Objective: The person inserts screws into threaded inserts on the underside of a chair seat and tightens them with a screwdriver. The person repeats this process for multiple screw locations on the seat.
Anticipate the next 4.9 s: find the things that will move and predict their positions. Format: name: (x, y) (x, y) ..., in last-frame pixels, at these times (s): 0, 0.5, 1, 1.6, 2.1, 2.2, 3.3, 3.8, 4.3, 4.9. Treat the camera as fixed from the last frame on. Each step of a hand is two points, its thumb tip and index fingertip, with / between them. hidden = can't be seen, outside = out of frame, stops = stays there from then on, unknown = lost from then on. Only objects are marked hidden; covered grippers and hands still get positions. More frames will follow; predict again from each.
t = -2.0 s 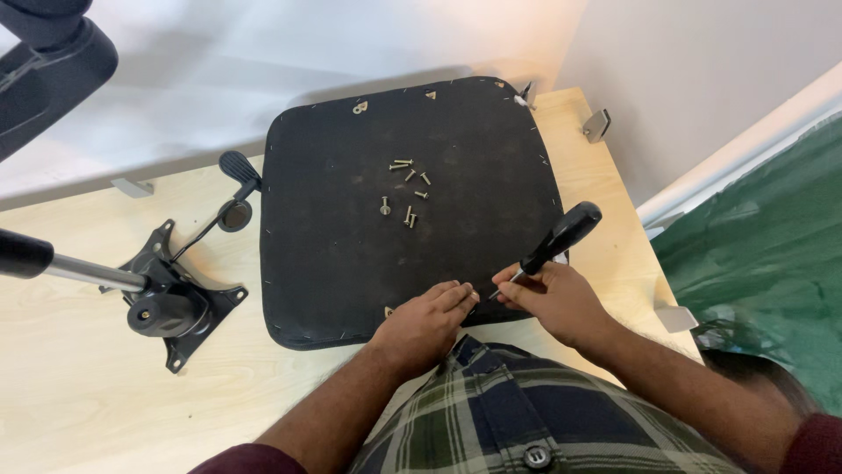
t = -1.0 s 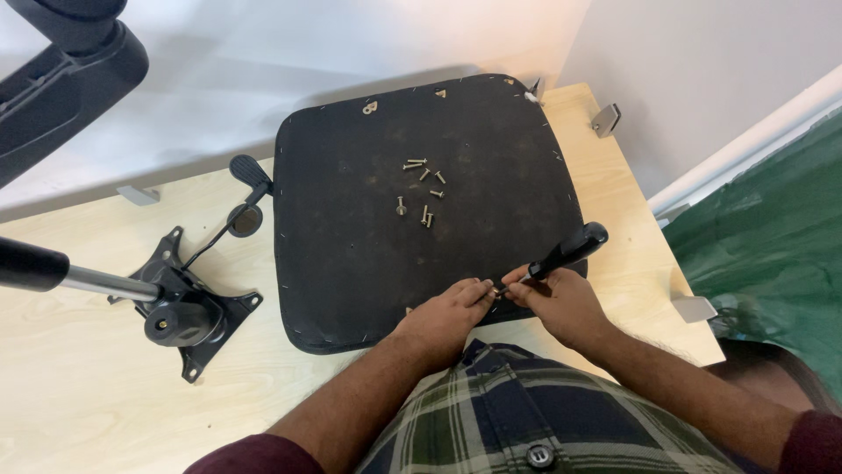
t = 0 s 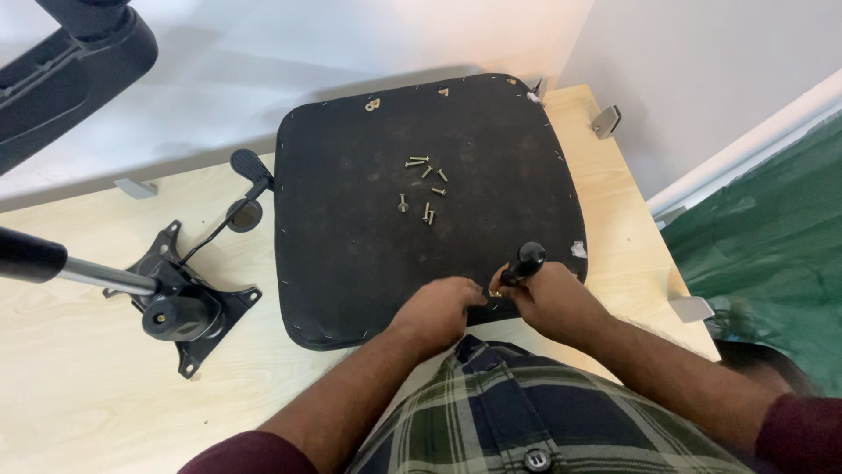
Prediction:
black-handled screwdriver: (522, 266) (522, 259) (500, 251) (523, 245) (514, 246) (515, 244) (517, 262) (514, 265) stops
left hand: (463, 307)/(485, 292) (525, 271)/(555, 239) (522, 271)/(493, 252) (530, 258)/(528, 236) (541, 257)/(491, 252) (545, 253)/(493, 249) (524, 238)/(501, 234) (535, 241)/(502, 240) (535, 233)/(514, 231) (524, 235)/(497, 233)
right hand: (509, 288)/(496, 287) (518, 286)/(524, 299) (497, 277)/(499, 252) (505, 278)/(512, 235) (523, 272)/(508, 234) (523, 271)/(513, 224) (515, 259)/(523, 234) (503, 264)/(517, 235) (511, 266)/(517, 226) (502, 265)/(514, 230)

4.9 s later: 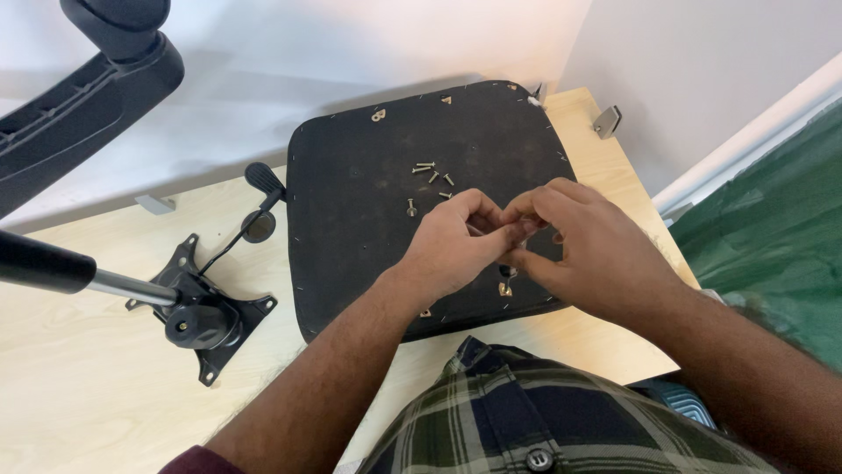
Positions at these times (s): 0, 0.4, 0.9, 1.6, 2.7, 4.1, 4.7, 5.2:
left hand: (523, 232)/(497, 232) (522, 237)/(517, 225) (513, 239)/(516, 217) (515, 240)/(502, 232) (508, 244)/(479, 229) (521, 241)/(499, 225) (526, 239)/(514, 216) (512, 233)/(510, 211)
right hand: (504, 261)/(514, 227) (515, 263)/(508, 236) (515, 264)/(506, 233) (507, 265)/(504, 227) (505, 261)/(499, 245) (517, 260)/(505, 242) (523, 267)/(507, 243) (518, 248)/(497, 225)

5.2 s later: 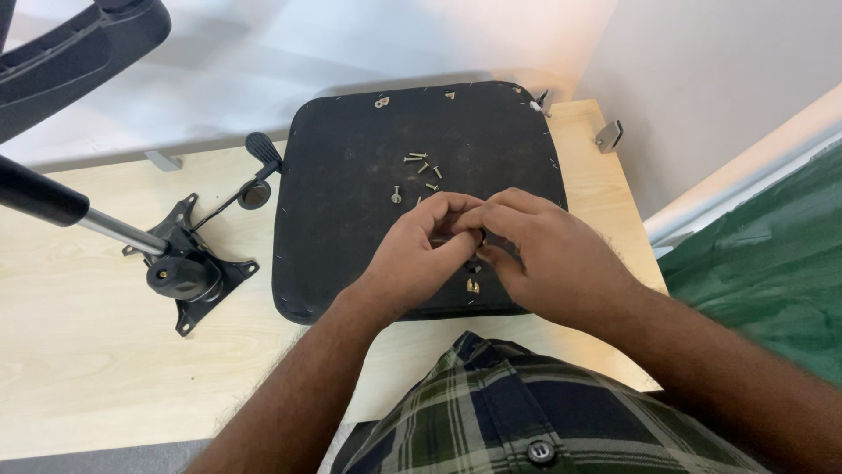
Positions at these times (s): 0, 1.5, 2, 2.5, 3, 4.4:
left hand: (477, 237)/(480, 215) (493, 235)/(484, 218) (494, 235)/(490, 210) (501, 242)/(494, 212) (486, 238)/(476, 211) (493, 248)/(479, 233)
right hand: (477, 252)/(460, 228) (491, 249)/(472, 228) (494, 260)/(478, 236) (488, 267)/(472, 239) (494, 255)/(484, 233) (485, 264)/(475, 230)

